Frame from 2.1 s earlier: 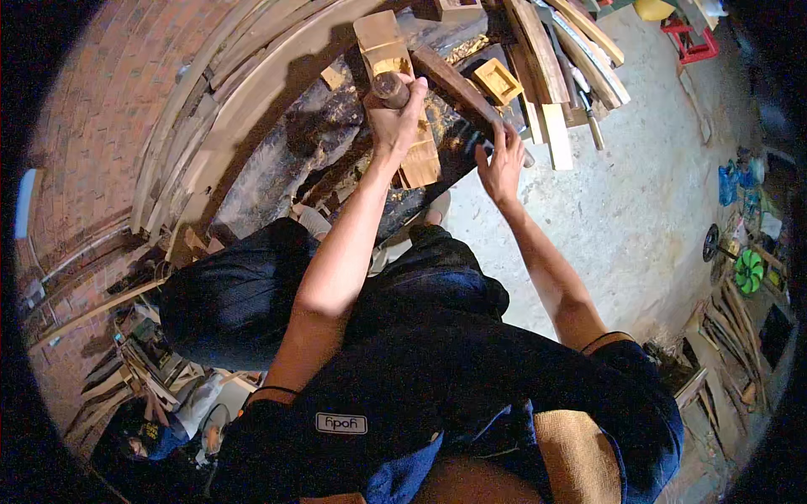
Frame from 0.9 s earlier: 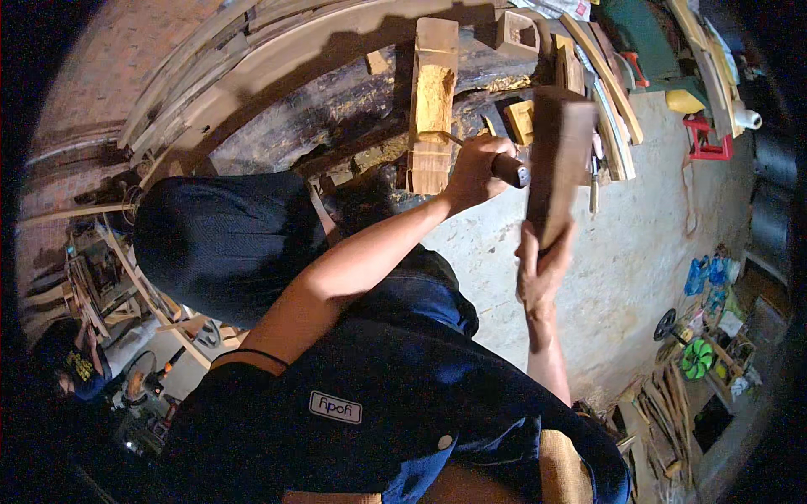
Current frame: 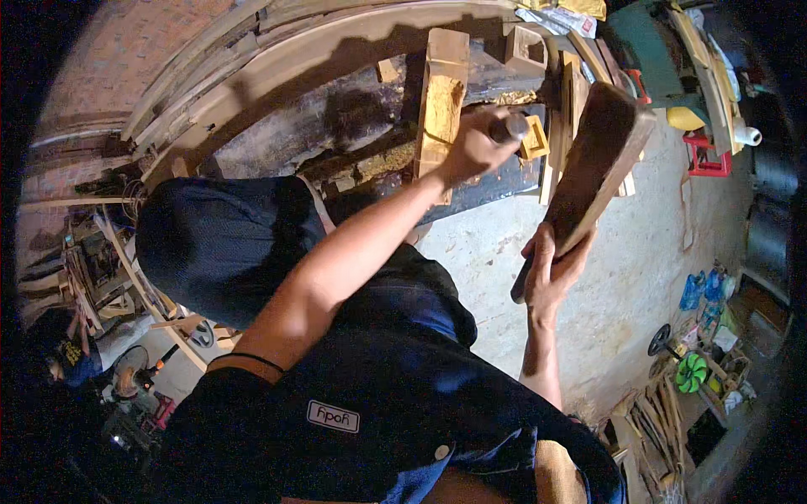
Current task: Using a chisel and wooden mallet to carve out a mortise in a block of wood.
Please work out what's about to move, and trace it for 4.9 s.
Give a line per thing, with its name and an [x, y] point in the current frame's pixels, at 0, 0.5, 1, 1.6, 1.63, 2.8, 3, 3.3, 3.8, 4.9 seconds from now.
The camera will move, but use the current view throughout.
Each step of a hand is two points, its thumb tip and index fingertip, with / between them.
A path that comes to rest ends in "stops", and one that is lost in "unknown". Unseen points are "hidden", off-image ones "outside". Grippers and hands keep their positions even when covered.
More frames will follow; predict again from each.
wooden-handled chisel: [485, 134] [481, 147] [485, 100] [496, 164] [495, 161] [492, 150] [481, 153] [477, 156] [484, 173] [494, 138]
dark wooden mallet: [588, 179] [551, 187] [552, 203] [575, 200] [579, 200] [568, 165] [549, 171] [542, 180] [546, 192] [578, 173]
left hand: [520, 139]/[516, 136] [515, 150]/[510, 142] [512, 111]/[505, 105] [529, 180]/[523, 171] [530, 180]/[524, 170] [528, 156]/[526, 142] [530, 160]/[523, 148] [529, 172]/[522, 161] [519, 189]/[517, 177] [526, 137]/[516, 130]
right hand: [539, 225]/[562, 211] [525, 221]/[546, 212] [526, 233]/[542, 224] [531, 236]/[551, 223] [532, 238]/[553, 224] [539, 212]/[560, 198] [530, 214]/[554, 199] [528, 225]/[552, 213] [520, 234]/[544, 217] [546, 221]/[570, 202]

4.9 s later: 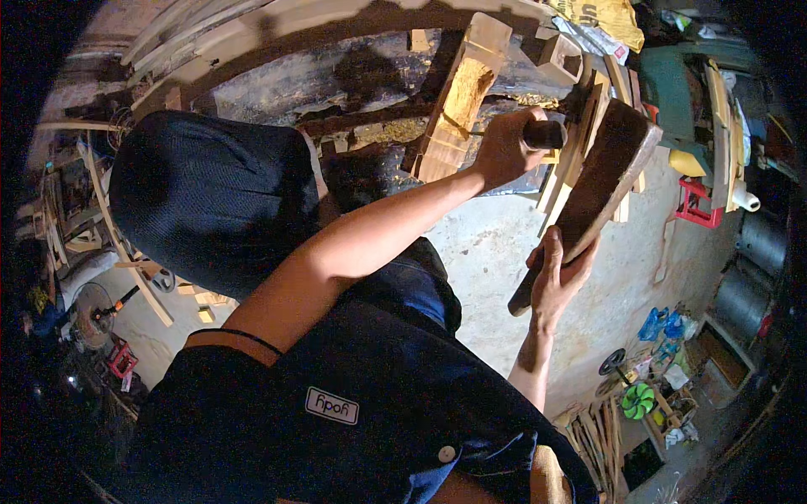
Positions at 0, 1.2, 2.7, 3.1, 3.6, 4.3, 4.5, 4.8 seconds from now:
wooden-handled chisel: [517, 135] [496, 153] [501, 168] [480, 77] [516, 144] [507, 109] [502, 96] [512, 147]
dark wooden mallet: [595, 193] [545, 202] [596, 248] [560, 216] [574, 206] [569, 213] [563, 210] [576, 190]
left hand: [549, 143]/[541, 133] [533, 184]/[531, 169] [524, 193]/[525, 182] [521, 91]/[508, 79] [544, 152]/[537, 144] [537, 123]/[530, 111] [534, 110]/[527, 96] [545, 160]/[548, 150]
right hand: [554, 230]/[579, 217] [520, 243]/[546, 233] [539, 254]/[560, 248] [524, 239]/[539, 236] [531, 235]/[554, 224] [533, 234]/[548, 231] [528, 231]/[544, 227] [535, 225]/[558, 216]

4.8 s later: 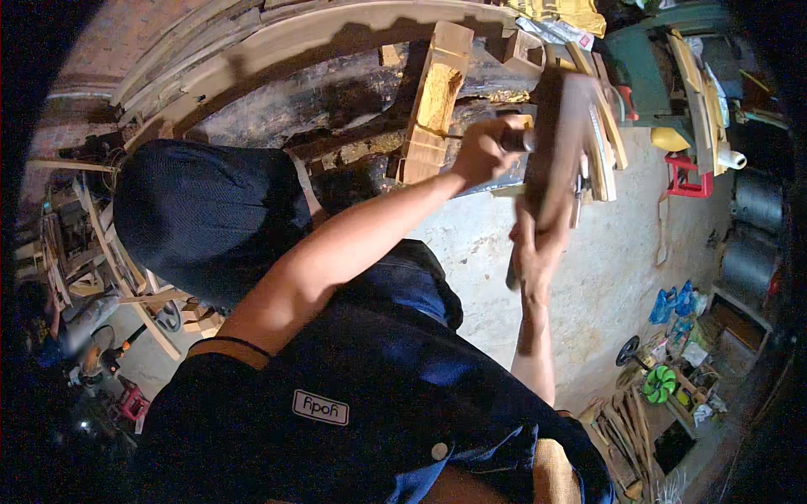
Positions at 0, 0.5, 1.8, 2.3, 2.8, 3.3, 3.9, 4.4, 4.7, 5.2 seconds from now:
wooden-handled chisel: [489, 139] [491, 158] [489, 145] [474, 146] [484, 127] [497, 121] [482, 142] [472, 111] [440, 68] [482, 142]
dark wooden mallet: [555, 166] [577, 197] [591, 179] [536, 183] [548, 195] [592, 177] [542, 184] [546, 190] [548, 196] [610, 211]
left hand: [523, 145]/[524, 136] [515, 178]/[516, 166] [530, 159]/[525, 147] [505, 152]/[502, 151] [515, 120]/[504, 119] [525, 121]/[518, 113] [523, 151]/[518, 144] [496, 107]/[495, 110] [474, 62]/[455, 61] [518, 154]/[510, 151]
right hand: [521, 205]/[543, 195] [529, 223]/[552, 212] [537, 204]/[558, 193] [507, 220]/[528, 212] [517, 222]/[533, 219] [535, 207]/[566, 191] [509, 220]/[531, 203] [511, 218]/[528, 211] [517, 219]/[529, 219] [551, 232]/[574, 215]

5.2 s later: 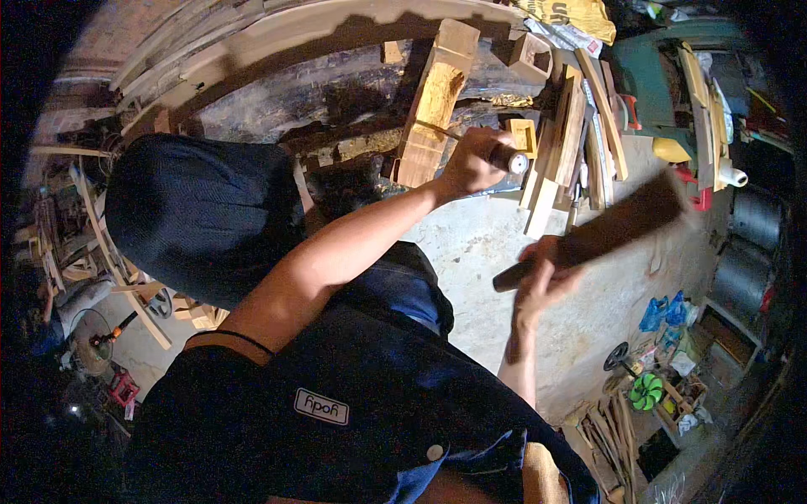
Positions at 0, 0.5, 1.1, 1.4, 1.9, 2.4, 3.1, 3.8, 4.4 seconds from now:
wooden-handled chisel: [479, 147] [477, 128] [505, 130] [500, 127] [504, 122] [499, 136] [474, 150] [503, 139] [481, 135]
dark wooden mallet: [605, 228] [546, 192] [568, 193] [567, 190] [591, 171] [595, 168] [533, 182] [560, 189] [546, 165]
left hand: [515, 162]/[507, 159] [505, 128]/[497, 127] [533, 131]/[529, 126] [523, 131]/[522, 123] [541, 128]/[528, 120] [530, 146]/[527, 137] [512, 179]/[511, 168] [532, 143]/[531, 140] [520, 151]/[518, 144]
right hand: [543, 245]/[568, 229] [512, 219]/[527, 218] [533, 219]/[551, 210] [531, 216]/[546, 209] [552, 201]/[564, 197] [542, 196]/[570, 183] [503, 212]/[528, 200] [525, 215]/[542, 208] [516, 202]/[540, 190]

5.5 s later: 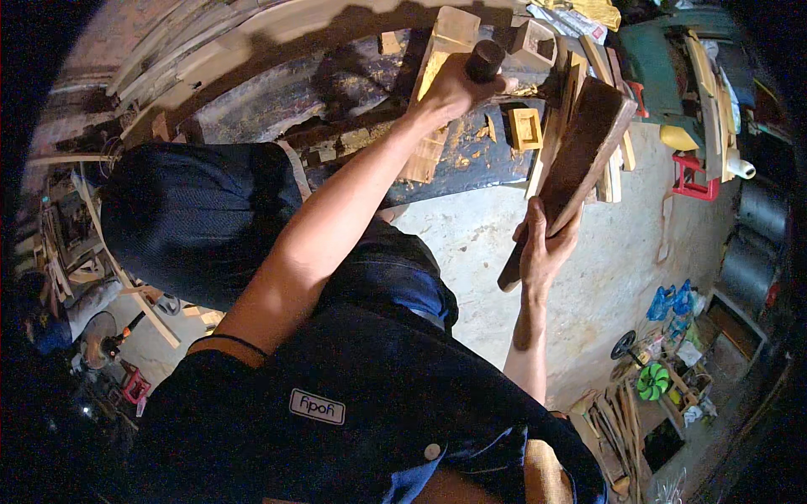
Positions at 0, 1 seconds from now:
wooden-handled chisel: [474, 72] [489, 122]
dark wooden mallet: [576, 170] [591, 137]
left hand: [514, 84]/[491, 88] [529, 125]/[519, 115]
right hand: [533, 200]/[551, 193] [545, 181]/[564, 169]

